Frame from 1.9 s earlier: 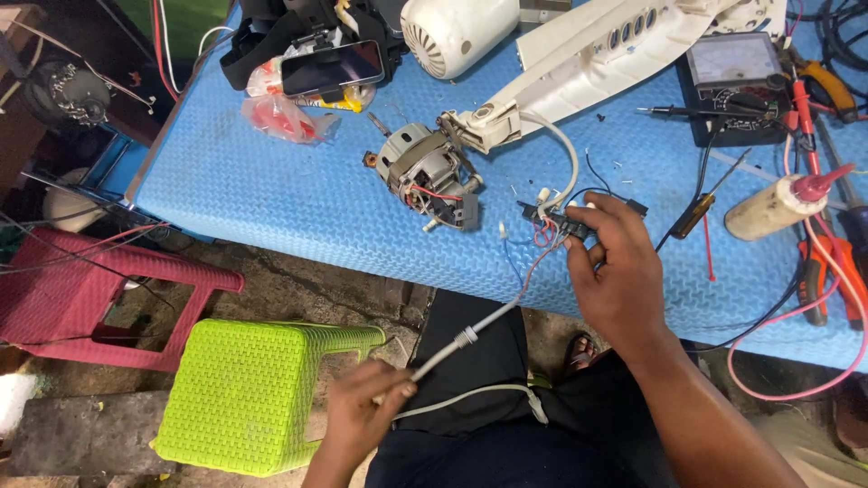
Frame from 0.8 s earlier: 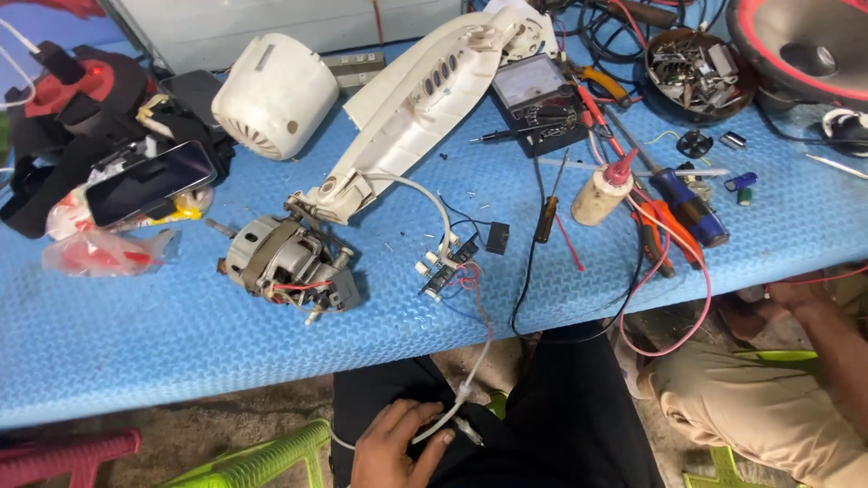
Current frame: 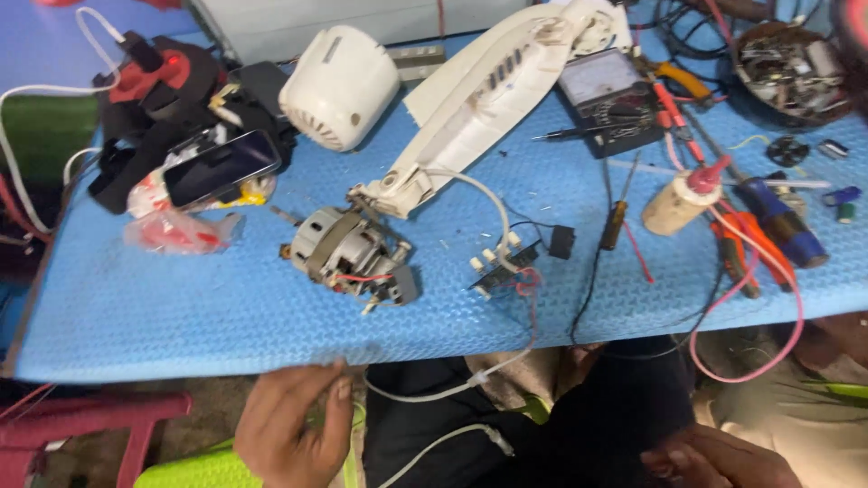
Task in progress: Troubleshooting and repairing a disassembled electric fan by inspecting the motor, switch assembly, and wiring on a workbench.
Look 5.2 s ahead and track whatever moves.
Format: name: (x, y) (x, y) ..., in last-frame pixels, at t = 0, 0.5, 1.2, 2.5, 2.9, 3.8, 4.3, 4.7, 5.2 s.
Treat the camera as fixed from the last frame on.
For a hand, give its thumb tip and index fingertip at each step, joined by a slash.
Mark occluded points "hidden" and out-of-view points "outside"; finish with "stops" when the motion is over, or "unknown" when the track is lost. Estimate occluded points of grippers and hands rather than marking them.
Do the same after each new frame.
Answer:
metal fan motor: (345, 252) (349, 245) (344, 250) (323, 258) stops
gray capacitor with wires: (404, 285) (404, 285) (409, 298) (382, 326) (380, 328) (350, 335) stops
left hand: (342, 374)/(342, 366) (348, 317)/(334, 276) (319, 309)/(291, 278) (349, 355)/(358, 315) (346, 350)/(351, 308) (337, 338)/(348, 308) (346, 335)/(349, 336) (352, 327)/(353, 335) (354, 325)/(359, 320)
right hand: (671, 459)/(664, 459) (562, 412)/(552, 366) (395, 329)/(382, 275) (386, 353)/(388, 323) (382, 355)/(390, 332) (367, 323)/(339, 315) (372, 320)/(356, 314) (368, 311)/(353, 303) (372, 305)/(351, 303)

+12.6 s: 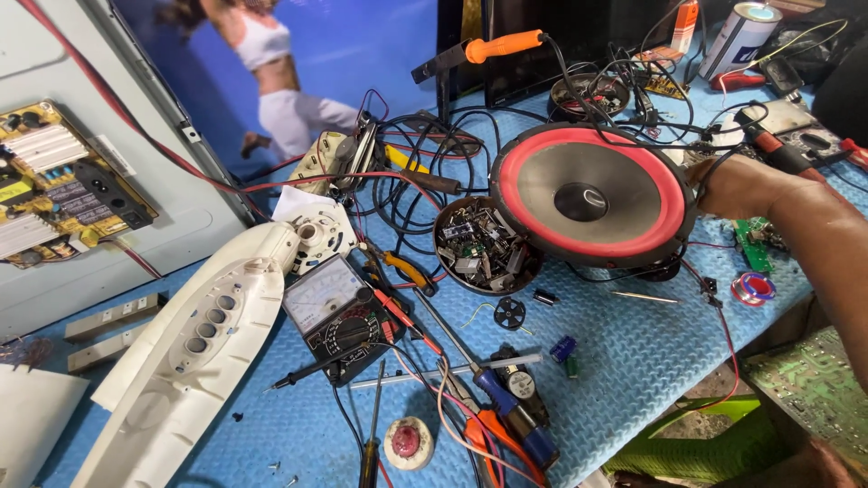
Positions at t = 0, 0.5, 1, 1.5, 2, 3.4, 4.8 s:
right hand: (697, 207)/(673, 193) (750, 149)/(748, 141) (439, 484)/(415, 456) outside outside outside outside

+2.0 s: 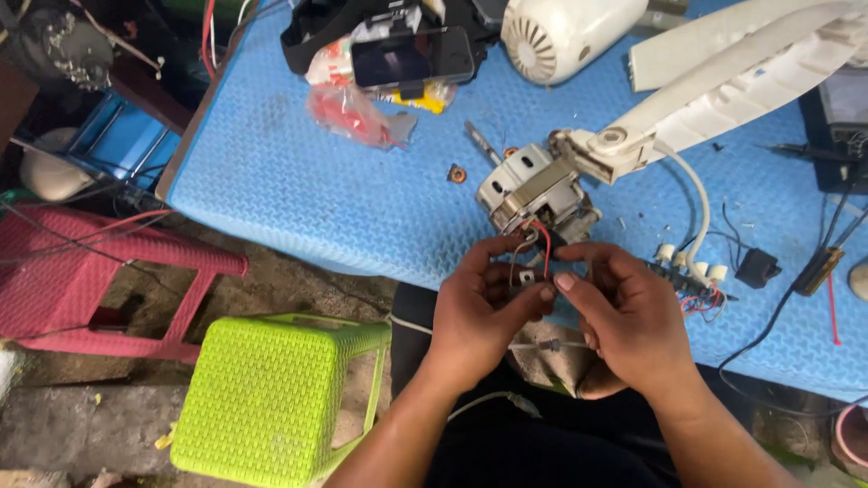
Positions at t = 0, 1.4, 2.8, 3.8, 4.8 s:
gray capacitor with wires: (523, 278) (495, 279) (509, 281) (499, 278) (498, 278)
flat metal cutter blade: (566, 270) hidden (549, 260) (548, 257) (542, 255)
left hand: (549, 291)/(531, 247) (515, 286)/(512, 265) (531, 287)/(533, 276) (525, 275)/(523, 271) (523, 275)/(523, 272)
right hand: (570, 282)/(566, 259) (546, 354)/(534, 342) (564, 289)/(570, 260) (559, 285)/(566, 249) (553, 286)/(559, 248)

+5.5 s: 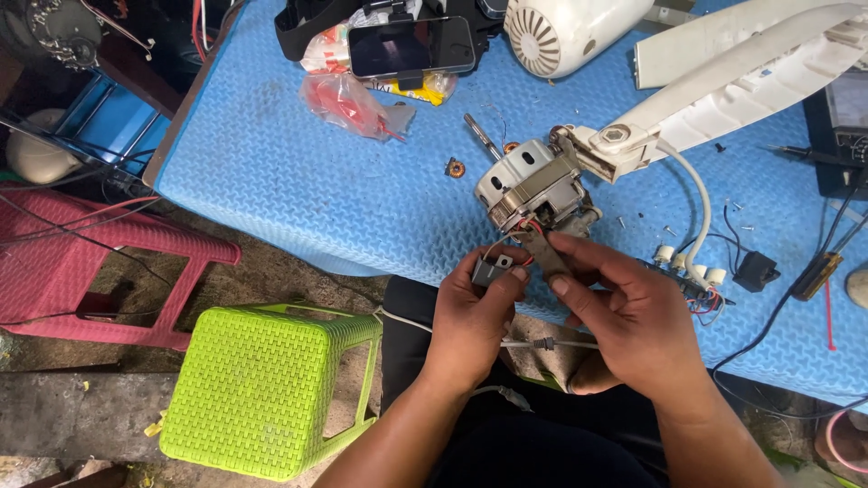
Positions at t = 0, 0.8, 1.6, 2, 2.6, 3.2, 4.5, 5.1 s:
flat metal cutter blade: (545, 255) (538, 235) (537, 241) (536, 240) (537, 244) (535, 247) (532, 253) (530, 256)

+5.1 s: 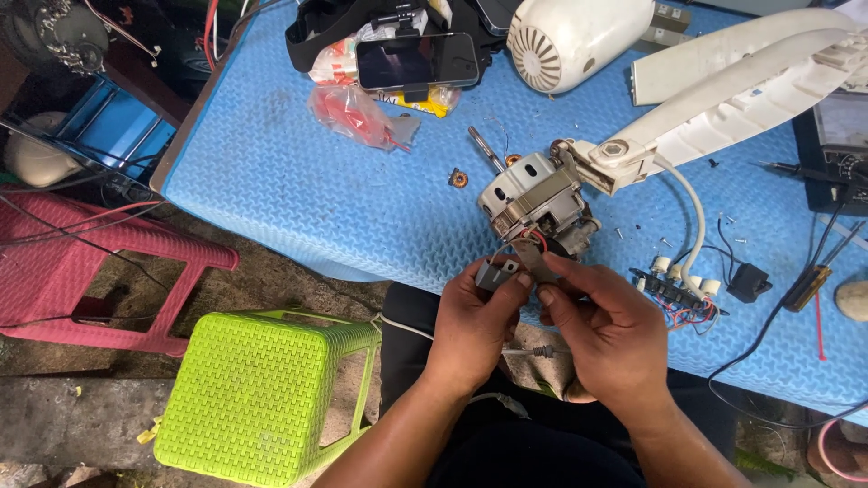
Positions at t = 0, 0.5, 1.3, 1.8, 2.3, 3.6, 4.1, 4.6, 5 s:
gray capacitor with wires: (496, 275) (505, 283) (498, 285) (508, 276) (507, 285) (510, 284) (509, 283) (509, 284) (517, 284)
flat metal cutter blade: (534, 262) (598, 264) (594, 274) (580, 276) (575, 267) (540, 248) stops
left hand: (524, 278)/(528, 275) (523, 301)/(528, 267) (542, 285)/(534, 280) (518, 285)/(507, 258) (533, 287)/(518, 257) (525, 289)/(521, 266) (527, 289)/(523, 265) (522, 285)/(525, 269) (528, 294)/(525, 269)
right hand: (552, 291)/(556, 258) (595, 293)/(606, 270) (595, 300)/(602, 276) (584, 303)/(589, 277) (577, 296)/(585, 274) (550, 280)/(559, 247) stops

